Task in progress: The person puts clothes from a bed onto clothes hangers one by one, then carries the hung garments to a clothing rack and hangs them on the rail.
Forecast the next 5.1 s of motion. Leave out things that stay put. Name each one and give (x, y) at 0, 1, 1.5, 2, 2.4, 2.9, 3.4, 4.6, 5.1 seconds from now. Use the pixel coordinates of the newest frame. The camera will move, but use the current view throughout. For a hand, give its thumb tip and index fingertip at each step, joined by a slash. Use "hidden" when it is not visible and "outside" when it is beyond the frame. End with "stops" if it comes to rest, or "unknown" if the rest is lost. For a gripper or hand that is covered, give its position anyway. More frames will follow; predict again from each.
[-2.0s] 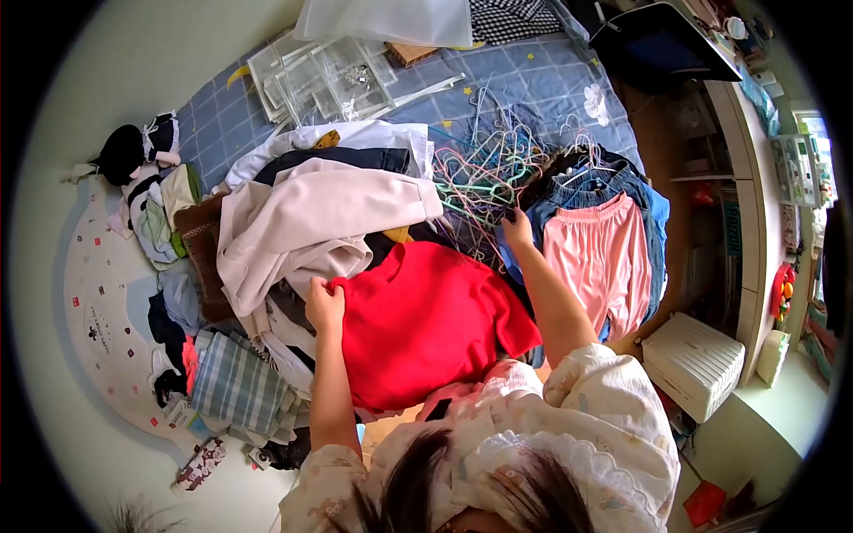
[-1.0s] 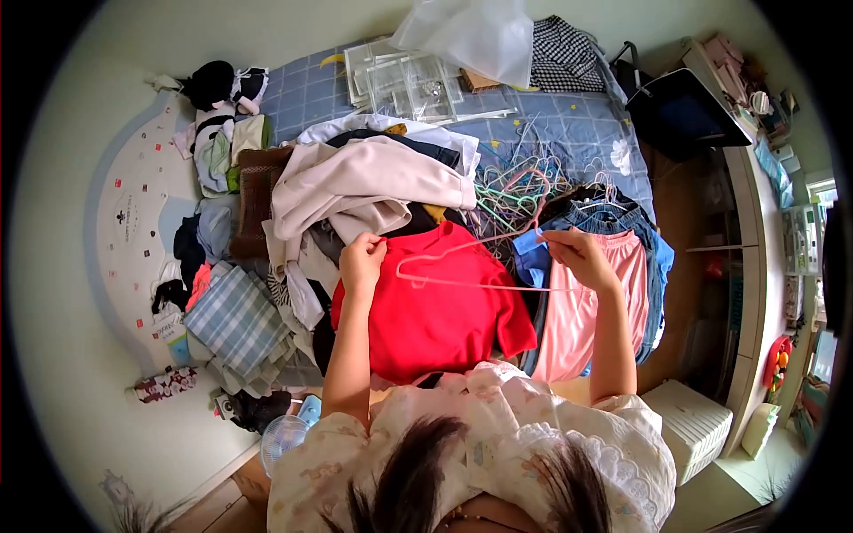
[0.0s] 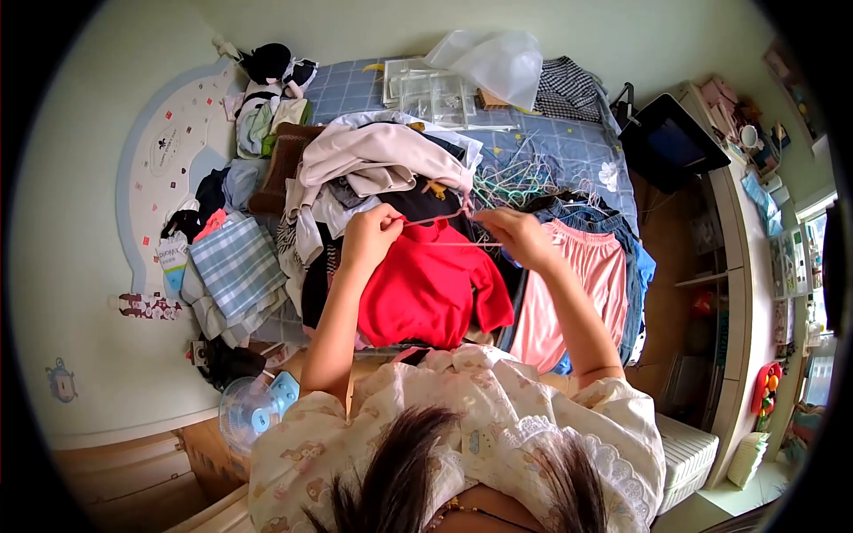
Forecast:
red sweater: (424, 288) (393, 257) (387, 313) (394, 406) (421, 447) (461, 453) (515, 425) (579, 294) (573, 298)
pink hanger: (453, 227) (452, 164) (357, 211) (294, 191) (415, 259) (533, 297) (589, 322) (590, 214) (590, 214)
left hand: (399, 221)/(396, 221) (391, 192)/(376, 193) (261, 317)/(247, 319) (202, 442)/(201, 432) (291, 513)/(278, 499) (360, 523)/(342, 511) (433, 504)/(413, 498) (560, 233)/(566, 209) (481, 294)/(481, 267)
right hand: (491, 226)/(479, 217) (443, 243)/(432, 222) (544, 292)/(549, 292) (563, 480)/(569, 453) (550, 529)/(565, 519) (598, 523)/(606, 519) (630, 493)/(637, 495) (646, 236)/(657, 224) (564, 306)/(561, 306)

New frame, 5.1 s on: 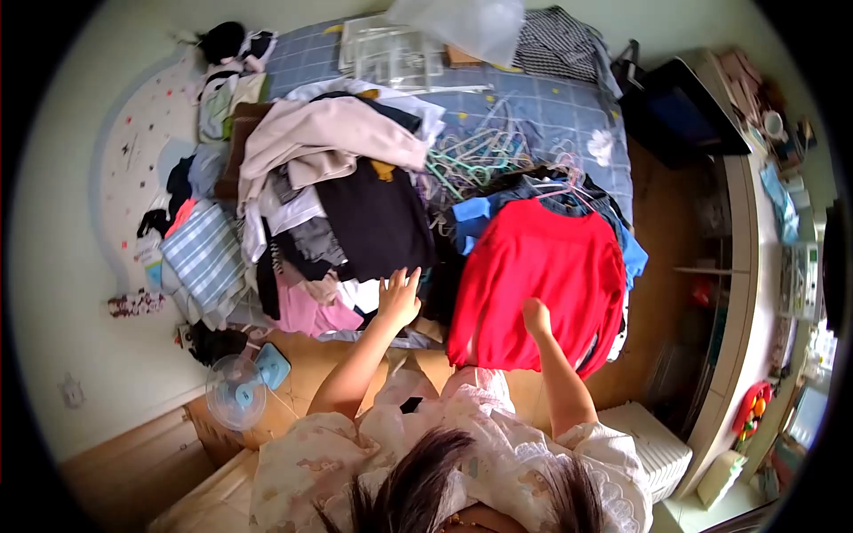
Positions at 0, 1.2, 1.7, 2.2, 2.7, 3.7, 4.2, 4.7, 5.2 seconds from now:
cream jacket: (320, 137) (308, 141) (272, 137) (280, 173) (244, 176) (227, 445) (290, 264) (344, 229) (344, 229)
left hand: (415, 299)/(416, 269) (259, 157)/(251, 161) (285, 185)/(282, 181) (253, 211)/(230, 202) (171, 188)/(157, 165) (90, 375)/(79, 356) (201, 214)/(199, 203) (308, 220)/(294, 201) (312, 228)/(299, 204)
right hand: (524, 305)/(523, 303) (375, 248)/(371, 244) (282, 176)/(294, 155) (318, 233)/(321, 209) (299, 148)/(282, 110) outside/(214, 517) (322, 205)/(328, 179) (436, 202)/(439, 194) (478, 192)/(489, 187)

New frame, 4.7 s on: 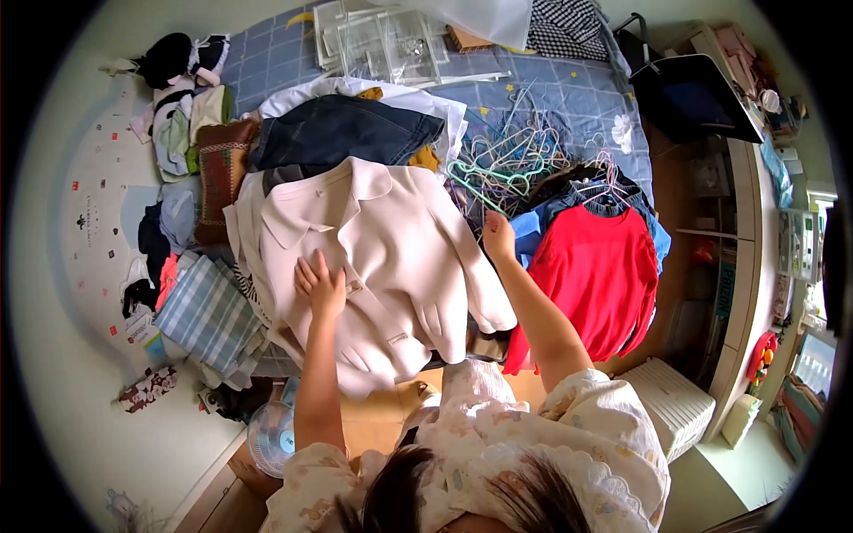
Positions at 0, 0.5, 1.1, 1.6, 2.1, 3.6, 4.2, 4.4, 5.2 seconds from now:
cream jacket: (376, 266) (376, 266) (372, 260) (366, 313) (364, 350) outside outside outside outside
green hanger: (493, 184) (493, 185) (398, 142) (345, 276) (315, 326) outside outside outside outside
left hand: (341, 272)/(316, 252) (345, 277)/(321, 251) (273, 210)/(263, 210) (302, 317)/(286, 302) (292, 408)/(275, 412) outside outside outside outside
right hand: (486, 225)/(486, 213) (517, 200)/(528, 192) (432, 144)/(441, 143) (335, 294)/(336, 282) (417, 280)/(437, 251) unknown

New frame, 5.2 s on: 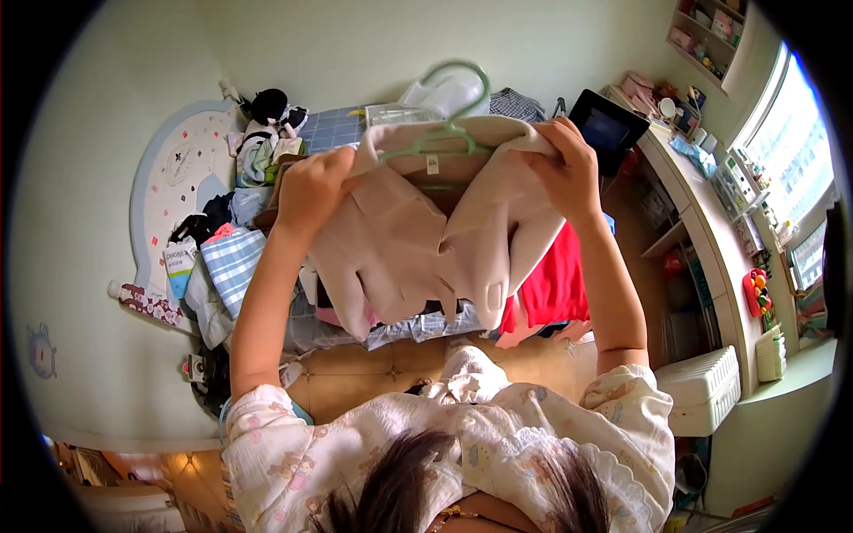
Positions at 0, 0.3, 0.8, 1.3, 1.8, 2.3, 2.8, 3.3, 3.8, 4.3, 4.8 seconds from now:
cream jacket: (433, 227) (467, 222) (583, 242) (622, 276) (625, 313) (622, 283) (569, 230) (539, 227) stops
green hanger: (443, 144) (457, 134) (544, 159) (584, 175) (600, 232) (601, 256) (540, 189) stops
black top with striped collar: hidden hidden hidden hidden (417, 211) (417, 211) (417, 211) (417, 211) (417, 211) (404, 200) (390, 216)
left hand: (355, 169)/(341, 157) (381, 151)/(364, 139) (574, 194)/(574, 154) (603, 215)/(581, 219) (615, 282)/(600, 274) (597, 257)/(590, 248) (542, 198)/(534, 179) (460, 270)/(451, 270) (366, 198)/(360, 203) (384, 195)/(387, 201) (392, 266)/(388, 273)
right hand: (522, 159)/(524, 127) (564, 170)/(561, 128) (642, 199)/(651, 194) (692, 230)/(691, 214) (693, 276)/(697, 262) (671, 251)/(673, 238) (595, 194)/(596, 182) (530, 242)/(525, 244) (450, 244)/(446, 246) (431, 217)/(426, 226) (381, 210)/(385, 212)

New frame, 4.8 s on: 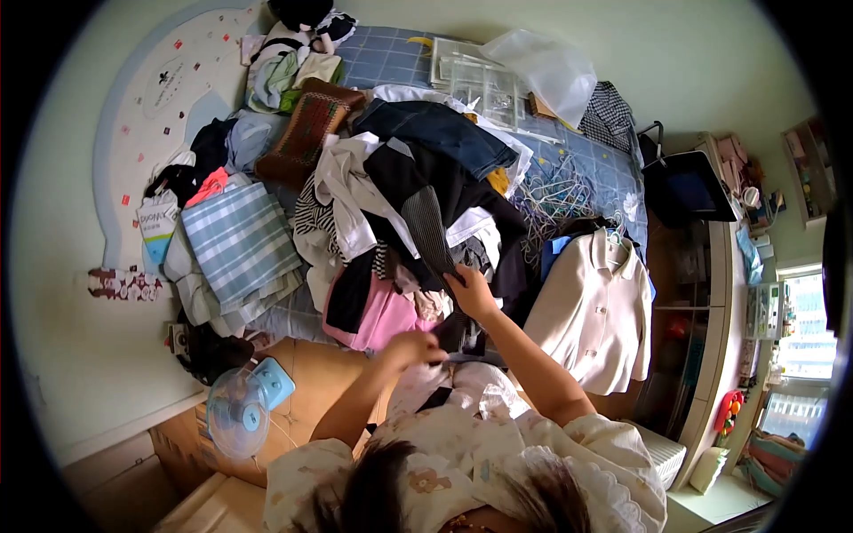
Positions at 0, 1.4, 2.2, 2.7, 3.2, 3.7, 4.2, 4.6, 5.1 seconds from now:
black top with striped collar: (446, 247) (450, 242) (455, 253) (479, 294) (605, 331) outside (537, 514) (493, 288) (465, 252)
left hand: (442, 356)/(432, 351) (426, 331)/(431, 327) (463, 384)/(470, 376) (442, 366)/(428, 354) (477, 200)/(439, 173) unknown
right hand: (448, 278)/(452, 278) (438, 318)/(442, 314) (403, 302)/(393, 304) (503, 267)/(501, 259) (735, 220)/(729, 214) unknown

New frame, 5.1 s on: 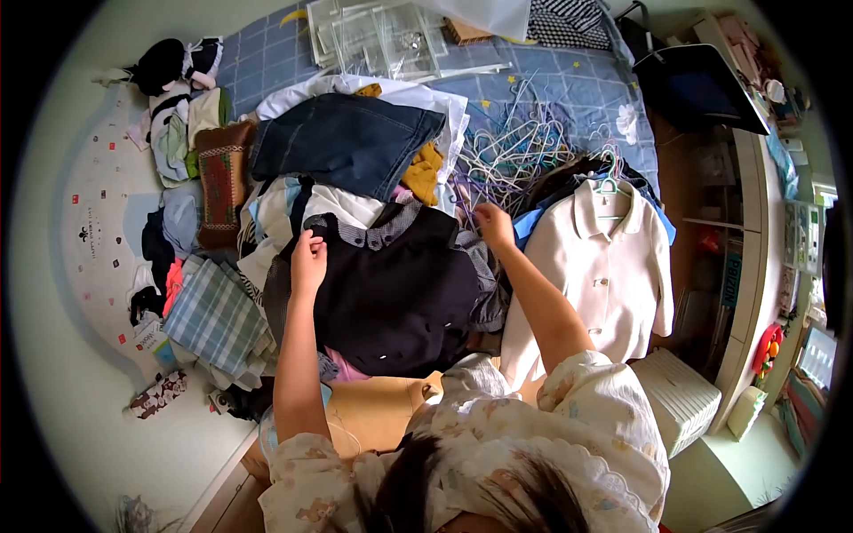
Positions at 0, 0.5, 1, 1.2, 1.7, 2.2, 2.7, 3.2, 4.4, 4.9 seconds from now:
black top with striped collar: (393, 293) (398, 285) (391, 292) (391, 292) (391, 292) (391, 292) (385, 288) (376, 328) (344, 495) outside
purple hanger: (467, 200) (471, 196) (389, 163) (379, 185) (402, 198) (466, 167) (426, 193) (387, 236) (300, 479) outside
left hand: (323, 241)/(312, 231) (325, 220)/(316, 223) (306, 192)/(285, 173) (289, 199)/(306, 205) (276, 206)/(294, 213) (349, 210)/(339, 202) (316, 249)/(304, 232) (318, 287)/(301, 253) (271, 513)/(261, 509) outside
right hand: (477, 213)/(478, 209) (491, 201)/(493, 198) (397, 172)/(379, 160) (404, 178)/(388, 164) (482, 214)/(491, 185) (546, 189)/(538, 178) (512, 186)/(502, 177) (462, 222)/(451, 213) (346, 475)/(337, 462) outside

